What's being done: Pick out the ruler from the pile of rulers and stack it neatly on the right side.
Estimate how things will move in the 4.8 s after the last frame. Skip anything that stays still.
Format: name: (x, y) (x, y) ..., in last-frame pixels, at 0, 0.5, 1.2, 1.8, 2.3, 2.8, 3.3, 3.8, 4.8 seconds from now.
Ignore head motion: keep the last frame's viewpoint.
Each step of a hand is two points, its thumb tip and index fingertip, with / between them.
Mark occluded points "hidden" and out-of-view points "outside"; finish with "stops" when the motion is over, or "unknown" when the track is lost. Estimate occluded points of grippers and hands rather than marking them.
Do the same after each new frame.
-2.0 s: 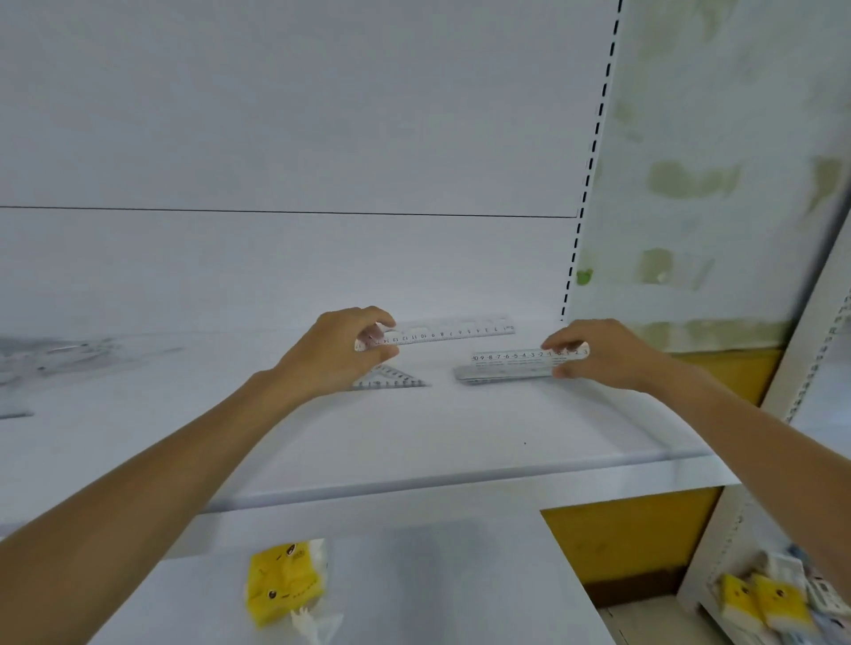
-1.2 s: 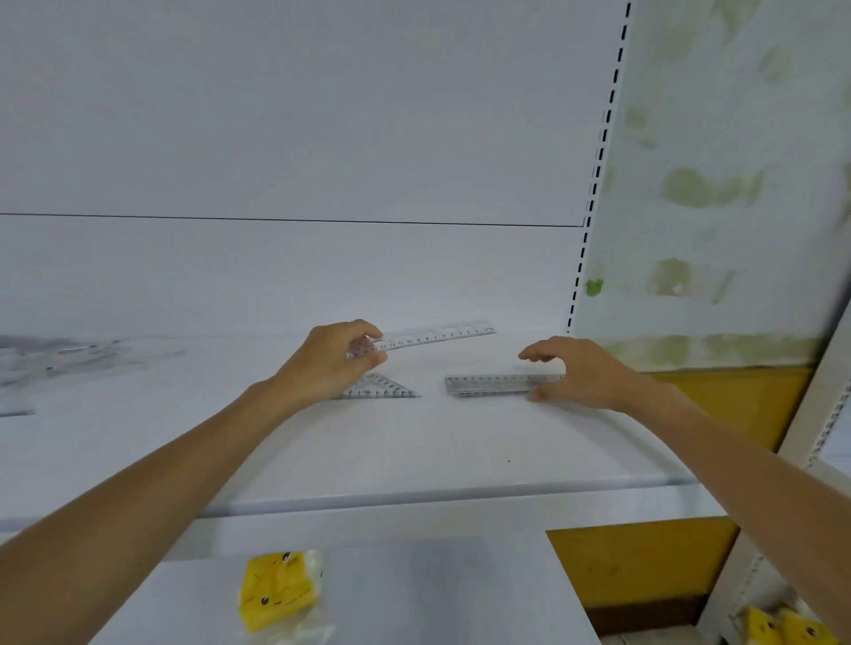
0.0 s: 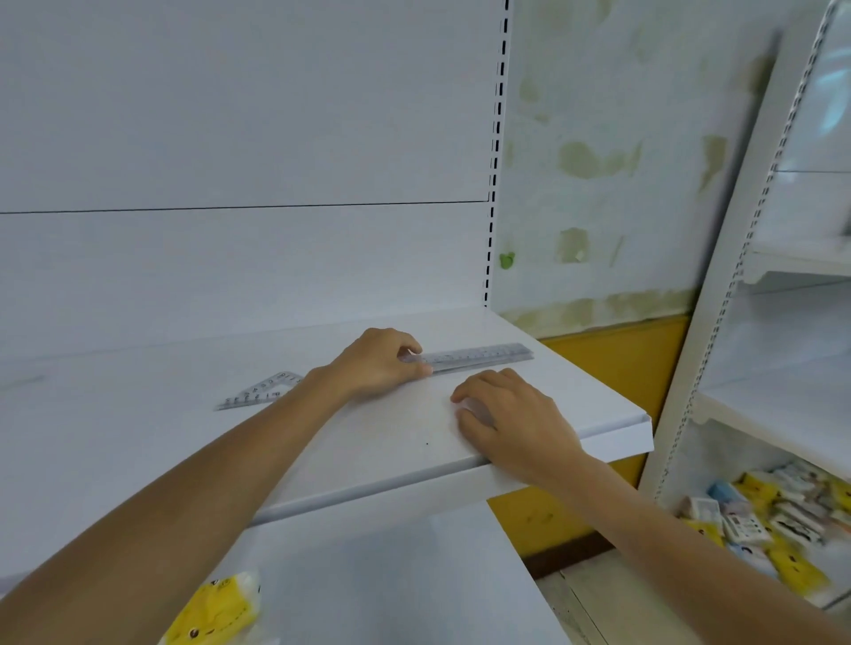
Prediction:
clear straight ruler: (468, 355) (424, 362) hidden hidden hidden hidden hidden hidden hidden
clear triangle ruler: hidden hidden hidden hidden outside outside outside outside (81, 415)
left hand: (430, 365)/(420, 350) (369, 334)/(365, 335) outside outside outside outside outside outside outside
right hand: (455, 397)/(447, 385) (455, 383)/(447, 371) outside outside outside outside outside outside (51, 431)/(83, 361)

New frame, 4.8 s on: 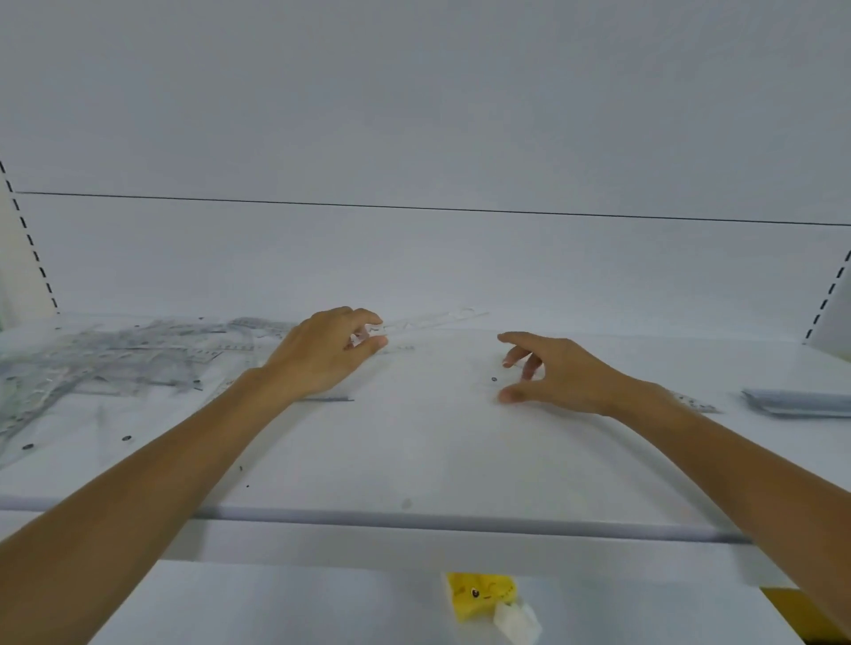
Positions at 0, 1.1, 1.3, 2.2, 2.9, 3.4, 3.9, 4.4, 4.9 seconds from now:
clear straight ruler: (420, 323) (605, 324) (724, 333) outside (838, 401) stops
clear triangle ruler: hidden hidden hidden hidden hidden hidden hidden (237, 319) (209, 290)
left hand: (382, 333)/(383, 320) (576, 336)/(565, 332) (698, 347)/(680, 341) (845, 402)/(803, 388) (846, 400)/(791, 373) (482, 354)/(481, 343) (122, 364)/(135, 345) (132, 350)/(145, 322) (139, 331)/(147, 325)
right hand: (493, 395)/(491, 339) (722, 390)/(711, 377) outside outside outside (610, 315)/(597, 300) (318, 347)/(317, 322) (285, 327)/(287, 335) (287, 299)/(262, 286)

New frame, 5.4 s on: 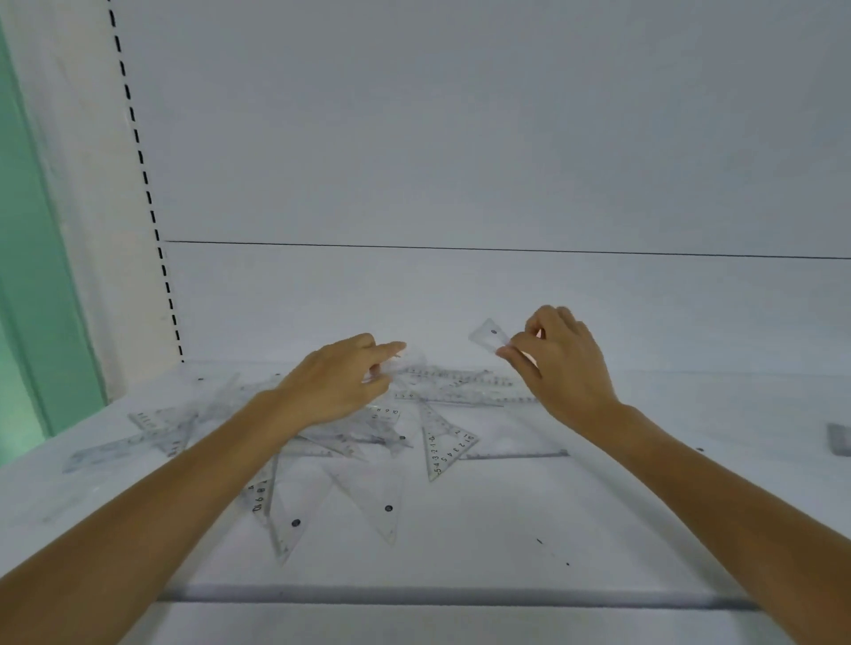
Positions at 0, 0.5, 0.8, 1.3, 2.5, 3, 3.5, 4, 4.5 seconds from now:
clear straight ruler: (399, 364) (521, 385) (580, 390) (617, 414) outside outside outside outside outside
clear triangle ruler: (500, 340) (650, 362) (714, 392) (719, 436) (709, 441) stops
left hand: (395, 365)/(409, 333) (530, 383)/(524, 358) (600, 396)/(581, 380) (628, 431)/(625, 385) outside outside outside outside outside
right hand: (507, 349)/(519, 352) (653, 361)/(642, 358) (709, 412)/(703, 383) (724, 447)/(705, 420) outside outside outside outside outside

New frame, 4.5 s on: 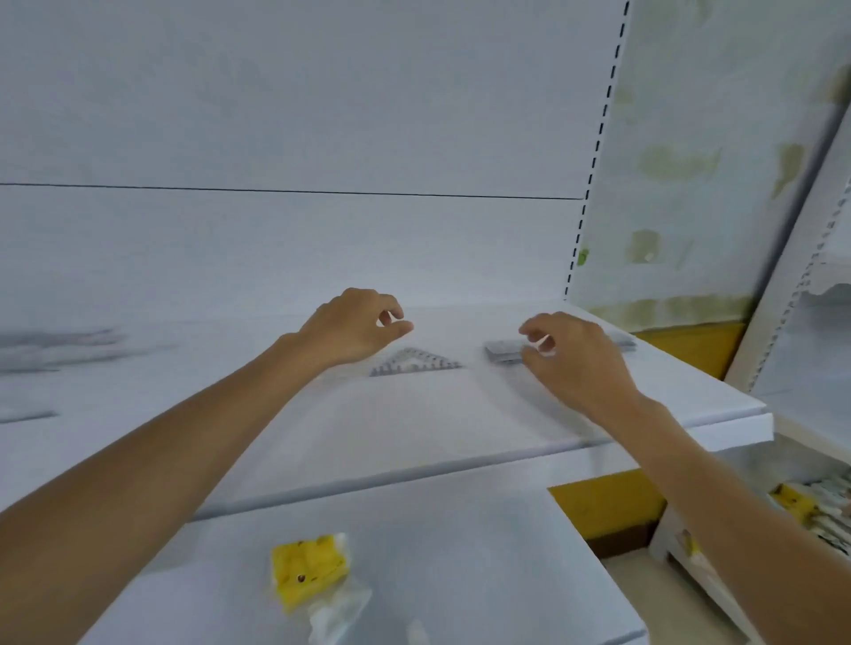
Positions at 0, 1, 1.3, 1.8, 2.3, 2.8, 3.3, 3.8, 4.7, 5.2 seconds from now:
clear straight ruler: hidden hidden hidden outside outside outside (309, 371) (496, 378) (437, 360) (440, 354)
clear straight ruler: hidden hidden hidden outside outside outside (359, 438) (609, 399) (593, 337) (596, 345)
left hand: (413, 321)/(404, 319) outside outside outside outside outside (264, 409)/(277, 367) (453, 395)/(462, 365) (411, 387)/(411, 358) (416, 382)/(414, 356)
right hand: (523, 345)/(518, 331) outside outside outside outside (102, 364)/(144, 356) (476, 412)/(496, 385) (663, 416)/(665, 384) (572, 343)/(561, 327) (570, 347)/(557, 332)

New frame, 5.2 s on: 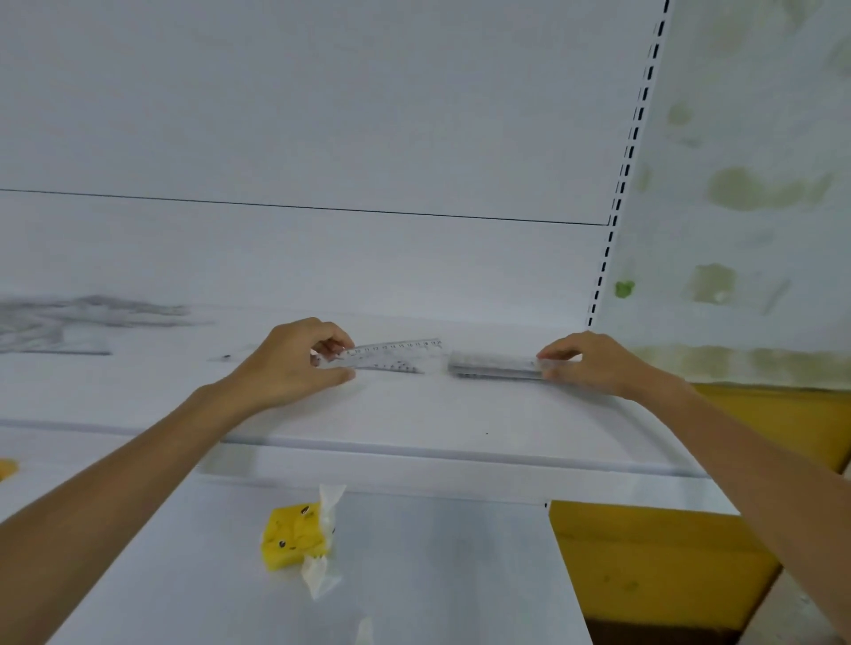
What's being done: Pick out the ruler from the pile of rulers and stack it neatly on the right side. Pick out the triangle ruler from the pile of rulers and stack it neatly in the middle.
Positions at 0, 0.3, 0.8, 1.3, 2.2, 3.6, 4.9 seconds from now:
clear straight ruler: (380, 352) (446, 313) (542, 344) (549, 365) hidden hidden (539, 367)
clear straight ruler: (508, 362) (540, 362) (540, 362) hidden hidden hidden hidden
left hand: (352, 373)/(354, 350) (417, 333)/(418, 314) (518, 352)/(517, 337) (526, 369)/(526, 354) (1, 346)/(18, 328) outside/(11, 299) (105, 312)/(129, 280)
right hand: (542, 372)/(537, 357) (550, 384)/(540, 365) (551, 406)/(539, 396) (553, 405)/(544, 404) (145, 267)/(146, 241) (97, 316)/(108, 301) (243, 303)/(267, 280)

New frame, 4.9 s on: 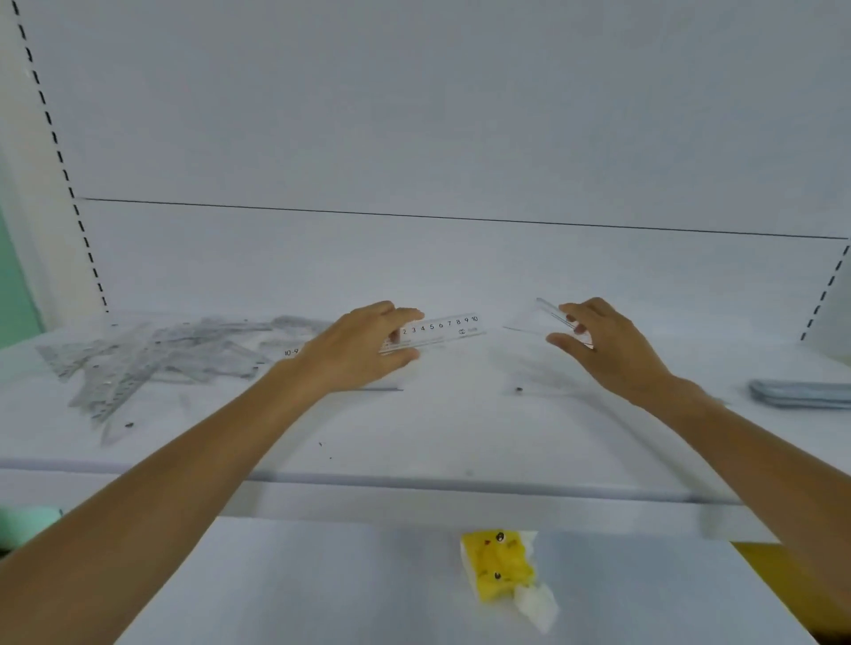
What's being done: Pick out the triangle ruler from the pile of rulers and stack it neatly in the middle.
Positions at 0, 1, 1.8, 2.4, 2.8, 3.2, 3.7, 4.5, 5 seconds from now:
short clear ruler with bold numbers: (432, 330) (493, 336) (537, 334) outside outside outside outside hidden hidden
clear triangle ruler: (545, 319) (543, 379) (540, 383) (540, 383) (540, 383) (540, 383) (540, 383) hidden hidden
left hand: (417, 346)/(425, 309) (469, 357)/(464, 334) (505, 358)/(504, 328) (842, 364)/(826, 336) outside/(845, 358) (847, 391)/(824, 372) outside/(826, 362) (282, 398)/(289, 371) (172, 378)/(177, 355)
right hand: (551, 333)/(557, 305) (553, 382)/(557, 377) (579, 380)/(568, 349) outside outside outside outside (438, 361)/(427, 334) (357, 322)/(356, 303)

